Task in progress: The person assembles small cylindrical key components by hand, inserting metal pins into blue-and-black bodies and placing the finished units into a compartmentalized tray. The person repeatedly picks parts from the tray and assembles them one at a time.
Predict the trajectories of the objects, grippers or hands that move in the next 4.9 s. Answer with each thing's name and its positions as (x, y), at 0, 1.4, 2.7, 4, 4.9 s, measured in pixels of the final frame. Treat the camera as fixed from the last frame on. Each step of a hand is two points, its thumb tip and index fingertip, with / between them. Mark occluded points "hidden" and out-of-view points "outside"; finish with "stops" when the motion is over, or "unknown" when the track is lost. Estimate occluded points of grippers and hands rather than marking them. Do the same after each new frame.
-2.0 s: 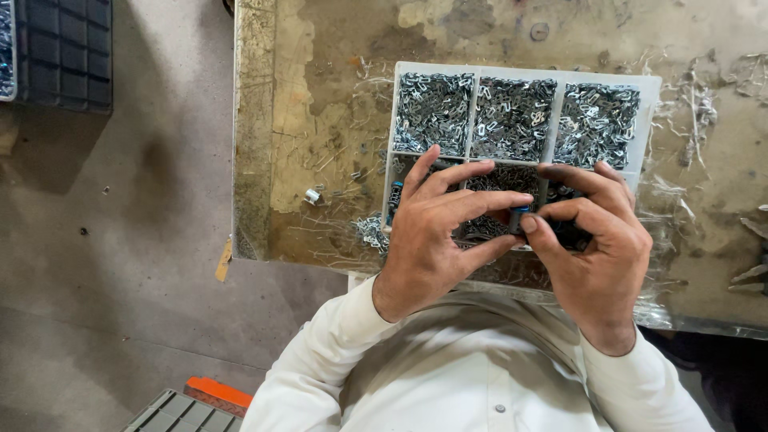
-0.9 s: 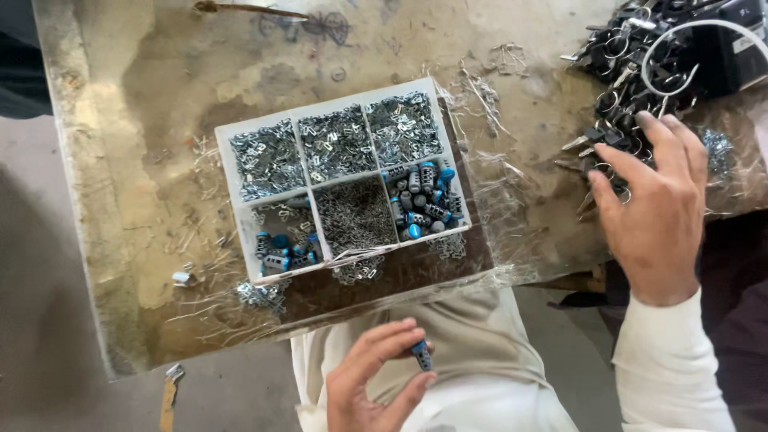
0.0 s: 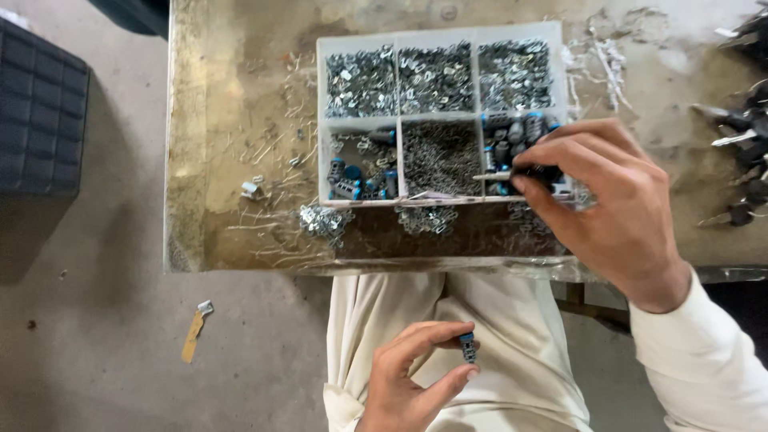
grey lock cylinder with blue cap: (468, 347) (356, 302) (436, 317) (428, 314) (391, 307)
black-headed keys on a ring: (542, 178) (529, 186) stops
left hand: (469, 375)/(464, 329) (368, 323)/(351, 287) (439, 341)/(432, 297) (432, 338)/(424, 294) (402, 329)/(385, 289)
right hand: (526, 182)/(526, 155) (381, 281)/(371, 260) (449, 309)/(453, 293) (445, 316)/(442, 301) (406, 309)/(401, 290)

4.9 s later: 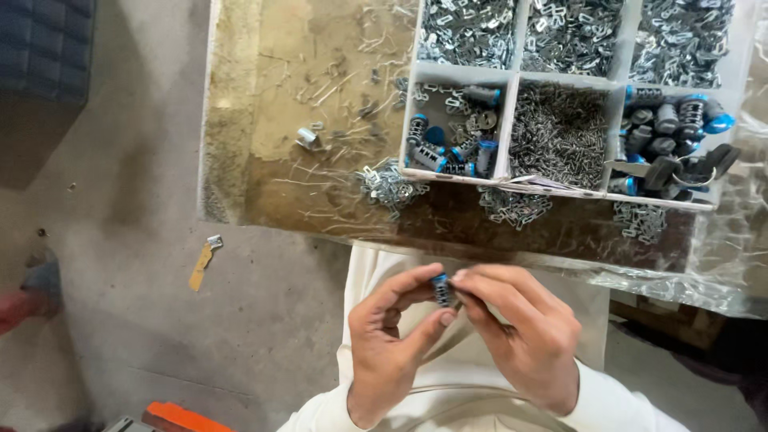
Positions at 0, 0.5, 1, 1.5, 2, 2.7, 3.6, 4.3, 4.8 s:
grey lock cylinder with blue cap: (442, 289) (488, 304) (483, 306) (482, 306) (484, 303) (499, 304) (497, 308) (511, 312) (505, 305)
left hand: (452, 316)/(437, 268) (489, 332)/(483, 278) (488, 334)/(483, 283) (487, 332)/(479, 282) (489, 329)/(482, 280) (502, 334)/(496, 281) (499, 337)/(495, 285) (514, 341)/(508, 288) (507, 334)/(502, 281)
right hand: (464, 296)/(464, 274) (511, 313)/(519, 299) (529, 296)/(528, 280) (559, 262)/(566, 241) (534, 270)/(543, 246) (529, 320)/(537, 301) (556, 309)/(559, 290) (603, 282)/(619, 271) (538, 320)/(549, 306)

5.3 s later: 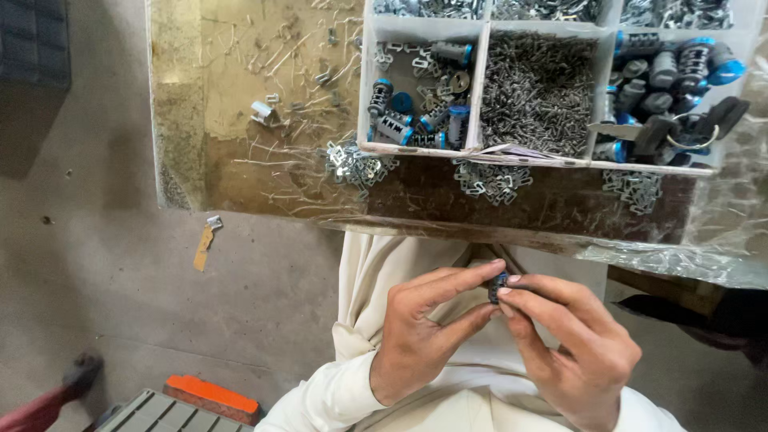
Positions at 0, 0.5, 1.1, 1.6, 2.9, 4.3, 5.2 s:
grey lock cylinder with blue cap: (497, 287) (478, 280) (488, 286) (492, 288) (474, 303) hidden hidden
black-headed keys on a ring: (682, 131) (682, 131) (682, 131) (682, 131) (752, 191) hidden hidden
grey lock cylinder with blue cap: (380, 95) (380, 95) (380, 95) (380, 95) (380, 95) hidden (444, 101)
left hand: (493, 315)/(496, 262) (484, 308)/(478, 255) (490, 315)/(484, 261) (492, 317)/(488, 262) (476, 320)/(472, 289) (414, 223)/(414, 204) (433, 122)/(447, 82)
right hand: (510, 303)/(515, 289) (533, 248)/(527, 218) (506, 297)/(519, 272) (508, 304)/(514, 288) (727, 215)/(744, 198) (692, 206)/(703, 159) (511, 271)/(511, 244)

